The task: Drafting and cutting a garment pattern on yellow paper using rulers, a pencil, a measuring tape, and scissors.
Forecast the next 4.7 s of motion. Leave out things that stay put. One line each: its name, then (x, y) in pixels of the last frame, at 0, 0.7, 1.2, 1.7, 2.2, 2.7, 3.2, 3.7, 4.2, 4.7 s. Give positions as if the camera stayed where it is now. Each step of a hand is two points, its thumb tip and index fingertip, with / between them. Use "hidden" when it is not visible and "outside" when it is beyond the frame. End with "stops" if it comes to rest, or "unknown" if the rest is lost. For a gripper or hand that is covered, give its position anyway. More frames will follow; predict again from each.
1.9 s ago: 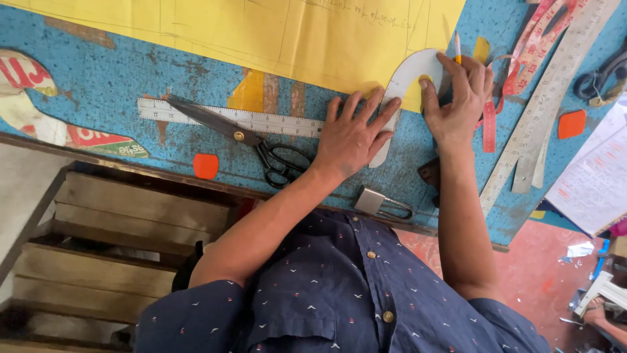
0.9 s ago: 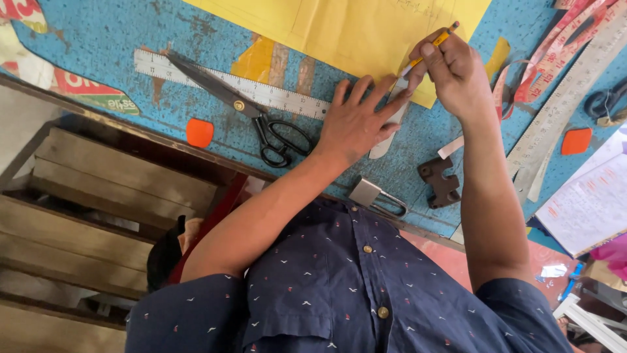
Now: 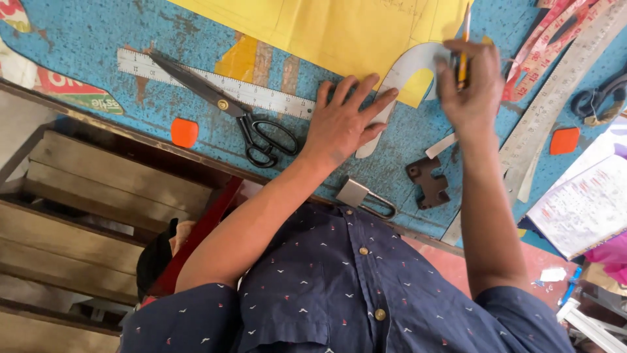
white French curve ruler: (404, 69) (401, 67) (402, 66) (398, 68) (390, 73) (405, 61) (414, 89) (420, 78) stops
yellow pencil: (463, 51) (455, 50) (454, 49) (448, 56) (401, 45) (457, 55) (426, 108) (299, 91) (279, 113) (319, 121)
short steel ruler: (220, 85) (220, 85) (220, 85) (220, 85) (220, 85) (220, 85) (220, 85) (226, 79) outside (304, 8)
black-handled shears with brass pivot: (224, 105) (224, 105) (224, 105) (224, 105) (224, 105) (224, 105) (233, 112) (220, 123) stops
left hand: (383, 124)/(393, 91) (382, 124)/(393, 91) (384, 126)/(393, 91) (415, 124)/(406, 87) (417, 126)/(405, 82) (416, 122)/(410, 75) (249, 92)/(256, 76) (231, 135)/(230, 118) (252, 75)/(243, 56) (280, 4)/outside
right hand: (446, 56)/(451, 44) (431, 62)/(442, 49) (430, 60)/(441, 50) (437, 49)/(430, 39) (393, 49)/(391, 62) (448, 57)/(445, 45) (412, 103)/(416, 90) (285, 117)/(292, 101) (259, 117)/(272, 106) (314, 112)/(321, 98)

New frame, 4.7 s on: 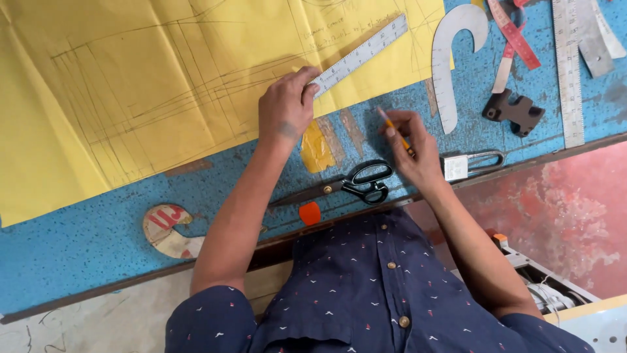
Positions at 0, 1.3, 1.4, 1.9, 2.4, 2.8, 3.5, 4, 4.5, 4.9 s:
white French curve ruler: (443, 47) (443, 47) (443, 47) (446, 48) (443, 45) (428, 59) (406, 45) stops
yellow pencil: (396, 132) (410, 81) (431, 85) (473, 96) (479, 86) (474, 57) (460, 8) (465, 7) (466, 7) outside
short steel ruler: (335, 74) (334, 64) (332, 61) (277, 102) (320, 114) (262, 108) (258, 114) stops
left hand: (316, 84)/(319, 74) (311, 78)/(313, 60) (307, 78)/(311, 62) (257, 115)/(257, 107) (298, 132)/(297, 121) (259, 116)/(250, 104) (411, 69)/(393, 51) (416, 68)/(397, 47) stops
right hand: (388, 129)/(385, 117) (403, 76)/(396, 68) (424, 74)/(415, 66) (450, 98)/(466, 96) (451, 94)/(473, 84) (465, 70)/(468, 63) (438, 37)/(446, 14) (443, 33)/(448, 13) (444, 32)/(448, 13) (446, 31)/outside

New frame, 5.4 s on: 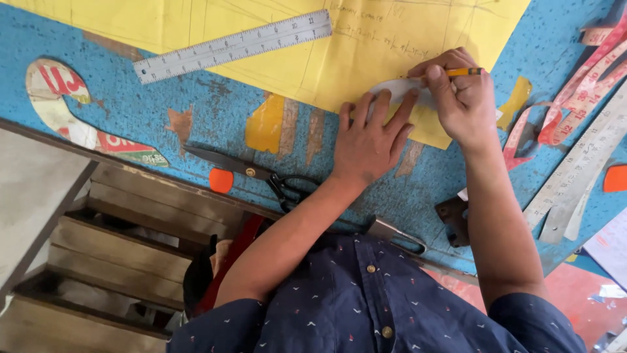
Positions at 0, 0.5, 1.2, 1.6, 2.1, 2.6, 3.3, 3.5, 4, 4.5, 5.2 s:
white French curve ruler: (402, 88) (398, 89) (427, 94) (450, 144) (403, 118) stops
yellow pencil: (449, 73) (447, 74) (476, 108) (495, 160) (390, 116) (390, 112) (389, 115) (387, 116) stops
short steel ruler: (233, 47) (233, 47) (233, 47) (244, 42) (339, 62) (353, 88) (359, 91) (353, 93) (351, 94) stops
left hand: (413, 123)/(414, 91) (411, 123)/(413, 92) (409, 125)/(417, 91) (266, 57)/(250, 33) (333, 64)/(360, 19) (324, 108)/(378, 65) (326, 114)/(379, 71) (327, 115)/(379, 69) (330, 117)/(378, 72) stops
right hand: (434, 61)/(416, 75) (426, 63)/(413, 77) (462, 106)/(461, 95) (489, 150)/(482, 130) (389, 116)/(397, 97) (390, 111)/(395, 93) (386, 114)/(396, 95) (385, 113)/(396, 95) (386, 114)/(397, 95) (386, 112)/(395, 94) (384, 108)/(396, 95)

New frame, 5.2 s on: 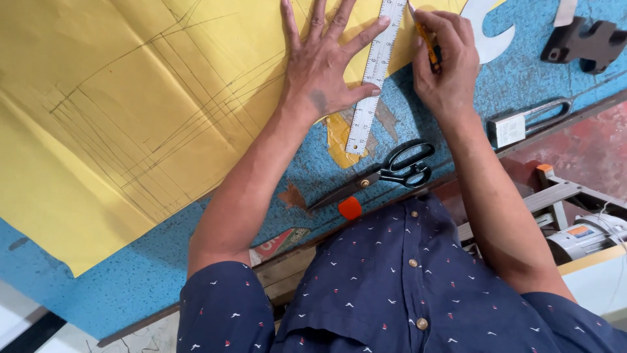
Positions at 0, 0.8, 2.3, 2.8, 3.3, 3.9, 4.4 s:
white French curve ruler: (477, 12) (477, 12) (477, 12) (477, 12) (494, 14) (462, 90) (455, 92)
yellow pencil: (424, 39) (444, 147) (419, 40) (458, 137) (471, 77) (465, 119) (388, 118)
short steel ruler: (377, 61) (364, 55) (377, 66) (337, 60) (266, 112) (294, 165) (320, 164)
left hand: (382, 92)/(386, 19) (364, 93)/(369, 15) (381, 95)/(384, 23) (337, 100)/(340, 25) (275, 127)/(262, 104) (305, 163)/(304, 157) (332, 147)/(310, 130)
right hand: (420, 35)/(419, 15) (438, 149)/(430, 129) (413, 39)/(413, 11) (444, 136)/(433, 117) (445, 101)/(463, 60) (437, 147)/(451, 99) outside

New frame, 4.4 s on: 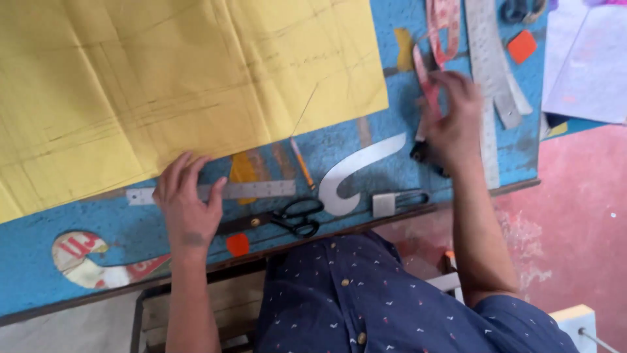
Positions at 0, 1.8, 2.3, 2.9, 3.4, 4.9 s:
scissors with blue-grey handles: (522, 10) hidden hidden (430, 114) (407, 113) (402, 122)
yellow pattern paper: (186, 78) (144, 129) (175, 128) (224, 106) (206, 96) (204, 146)
left hand: (225, 177)/(208, 158) (215, 122)/(177, 92) (220, 108)/(183, 83) (334, 126)/(325, 111) (310, 125)/(316, 110) (321, 139)/(318, 120)

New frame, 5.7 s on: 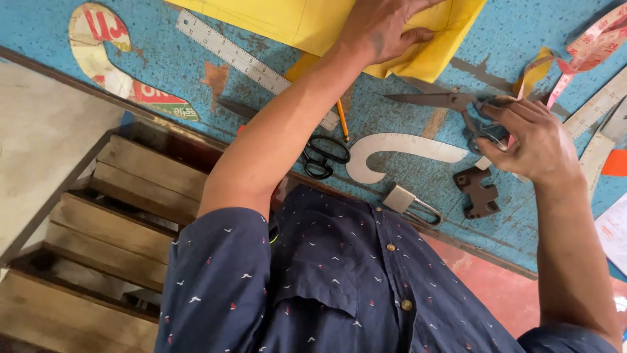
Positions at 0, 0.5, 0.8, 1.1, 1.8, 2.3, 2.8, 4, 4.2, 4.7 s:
scissors with blue-grey handles: (457, 101) (469, 103) (457, 93) (435, 93) (390, 77) (346, 61) (308, 48) (211, 8) (191, 8) (142, 1)
yellow pattern paper: (323, 22) (322, 16) (329, 17) (341, 20) (381, 14) (345, 3) outside outside outside outside
left hand: (431, 33)/outside (435, 45)/outside (435, 43)/outside (438, 42)/outside (380, 4)/outside (376, 8)/outside outside outside outside outside
right hand: (480, 136)/(485, 110) (491, 140)/(496, 113) (479, 122)/(476, 102) (456, 120)/(457, 97) (409, 104)/(410, 80) (368, 84)/(361, 63) (329, 70)/(322, 49) (234, 34)/(222, 9) (213, 37)/(208, 9) (151, 9)/(161, 8)

